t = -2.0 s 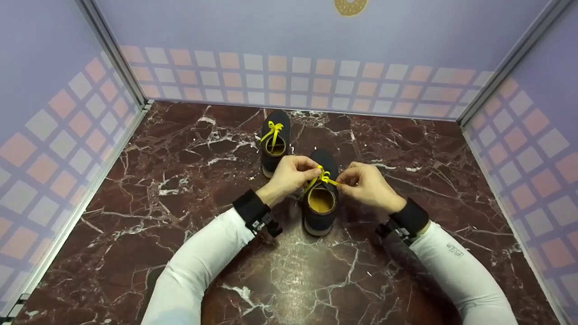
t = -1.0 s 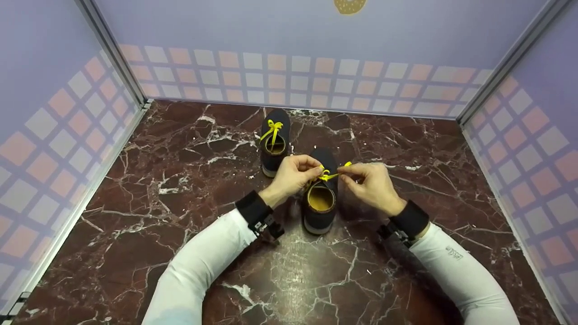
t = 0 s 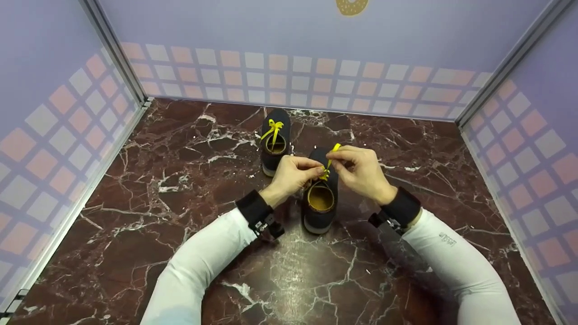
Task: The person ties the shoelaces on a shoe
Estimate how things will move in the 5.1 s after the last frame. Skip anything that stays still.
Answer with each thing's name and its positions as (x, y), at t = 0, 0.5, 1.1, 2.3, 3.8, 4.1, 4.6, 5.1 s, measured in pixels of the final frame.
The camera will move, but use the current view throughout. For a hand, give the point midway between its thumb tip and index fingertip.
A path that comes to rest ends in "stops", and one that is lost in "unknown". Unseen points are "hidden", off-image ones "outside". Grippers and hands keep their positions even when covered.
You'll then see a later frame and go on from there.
yellow shoelace: (326, 172) (325, 175) hidden (318, 174) (317, 178) (330, 190) (328, 184) (325, 178)
left hand: (320, 165) (320, 167) (318, 168) (310, 159) (317, 171) (330, 186) (337, 192) (321, 164)
right hand: (326, 156) (309, 146) (302, 156) (322, 168) stops

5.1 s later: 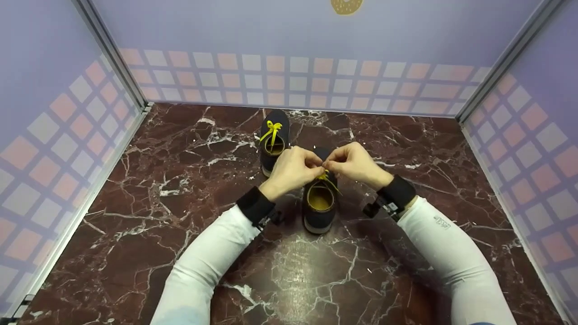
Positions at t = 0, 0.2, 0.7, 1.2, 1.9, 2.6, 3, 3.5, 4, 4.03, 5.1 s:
right hand: (322, 163) (322, 163) (320, 166) (316, 179) (324, 174) (321, 171) (315, 168) (317, 173) (320, 170) stops

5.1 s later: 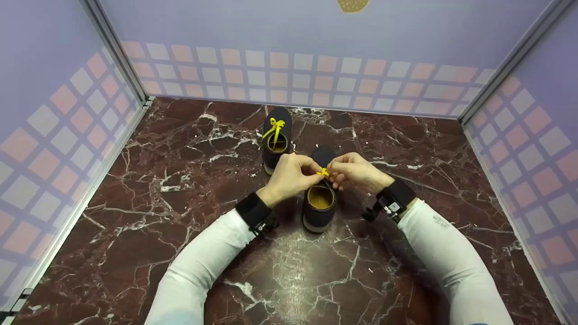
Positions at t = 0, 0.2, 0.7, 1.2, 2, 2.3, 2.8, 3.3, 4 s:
dark canvas shoe: (320, 190) (320, 190) (320, 190) (320, 190) (320, 190) (321, 189) (321, 186) (322, 175) (322, 158)
yellow shoelace: (324, 172) (323, 172) (324, 173) (323, 175) (322, 175) (322, 175) (322, 171) (322, 158) (322, 143)
left hand: (318, 170) (316, 171) (311, 172) (303, 174) (299, 163) (302, 160) (306, 161) (308, 154) (310, 138)
right hand: (325, 168) (327, 168) (331, 164) (337, 169) (337, 173) (339, 171) (332, 170) (329, 158) (327, 142)

